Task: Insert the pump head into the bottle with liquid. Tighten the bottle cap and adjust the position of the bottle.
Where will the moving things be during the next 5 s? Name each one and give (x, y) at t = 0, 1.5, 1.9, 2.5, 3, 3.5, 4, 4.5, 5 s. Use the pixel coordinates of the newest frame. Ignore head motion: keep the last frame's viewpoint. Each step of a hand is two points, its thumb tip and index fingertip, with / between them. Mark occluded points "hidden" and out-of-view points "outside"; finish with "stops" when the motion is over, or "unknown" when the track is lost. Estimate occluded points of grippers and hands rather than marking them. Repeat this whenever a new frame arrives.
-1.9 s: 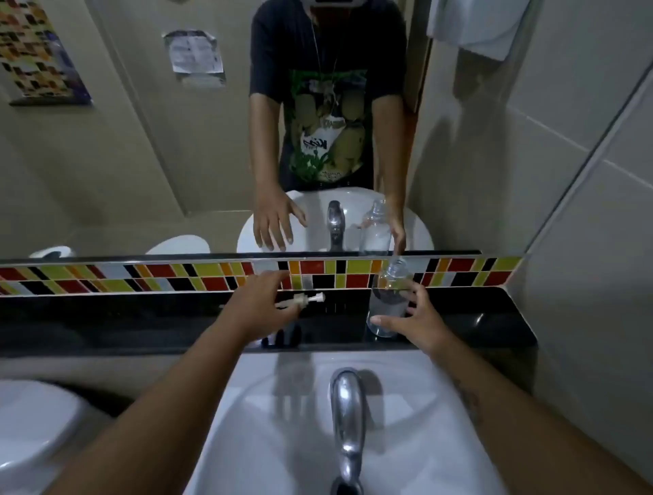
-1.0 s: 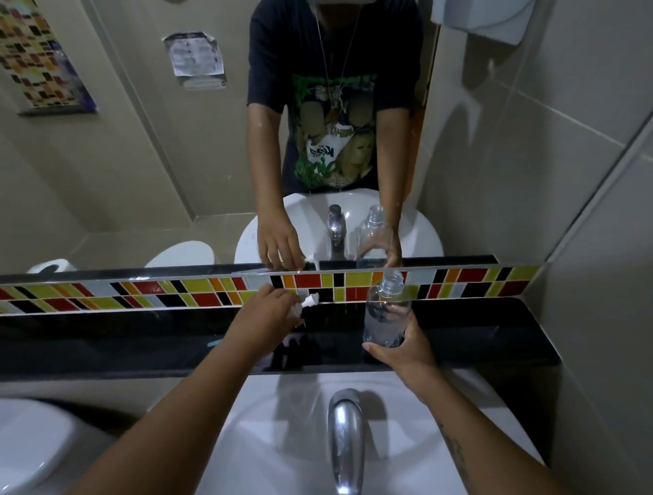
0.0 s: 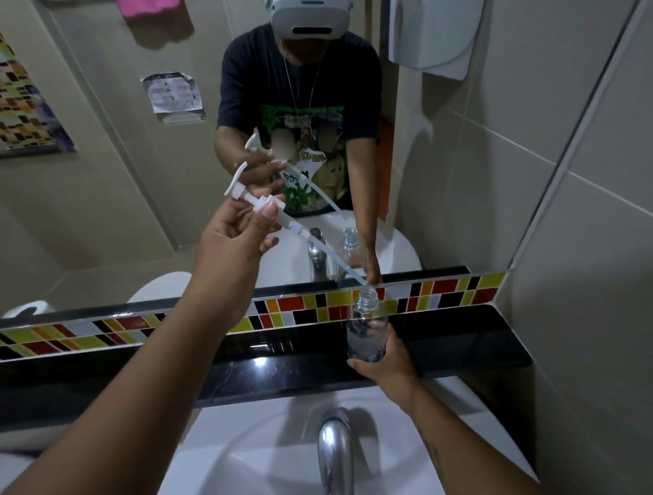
white pump head with dip tube: (267, 206) (365, 278) (368, 289) stops
left hand: (272, 207)/(276, 195) (373, 286)/(371, 275) (375, 300)/(372, 285) (376, 305)/(370, 281) (371, 303)/(372, 284) (364, 304)/(362, 287) (379, 302)/(376, 287) (376, 307)/(373, 286) (372, 302)/(370, 287)
right hand: (350, 368)/(366, 334) (346, 364)/(364, 325) (345, 363)/(365, 324) (345, 363)/(366, 327) (345, 363)/(364, 324) (344, 363)/(365, 325) (342, 362)/(365, 320) (343, 363)/(365, 324) (345, 363)/(364, 326)

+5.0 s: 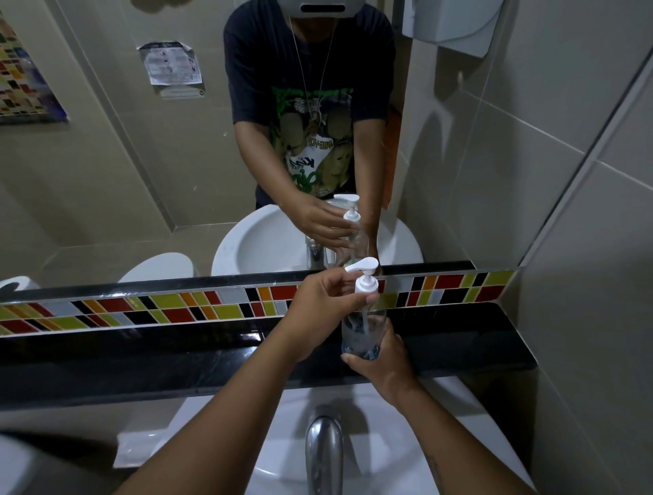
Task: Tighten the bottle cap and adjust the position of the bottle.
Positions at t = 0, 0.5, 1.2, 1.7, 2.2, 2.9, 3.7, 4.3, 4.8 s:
white pump head with dip tube: (367, 285) (367, 285) (368, 285) (367, 283) (368, 284) (365, 286) (363, 288) (304, 284) (292, 284)
clear plastic bottle: (363, 327) (365, 326) (369, 327) (371, 327) (365, 325) (360, 328) (363, 327) (309, 322) (302, 323)
left hand: (372, 296)/(370, 279) (380, 296)/(363, 283) (388, 297)/(366, 276) (381, 292)/(373, 279) (378, 294)/(375, 285) (359, 363)/(329, 294) (365, 363)/(349, 318) (317, 356)/(304, 317) (309, 359)/(296, 321)
right hand: (339, 358)/(361, 320) (338, 357)/(363, 318) (336, 358)/(360, 317) (336, 356)/(359, 316) (337, 358)/(362, 318) (372, 374)/(393, 306) (362, 274)/(358, 260) (313, 269)/(290, 271) (293, 270)/(270, 255)

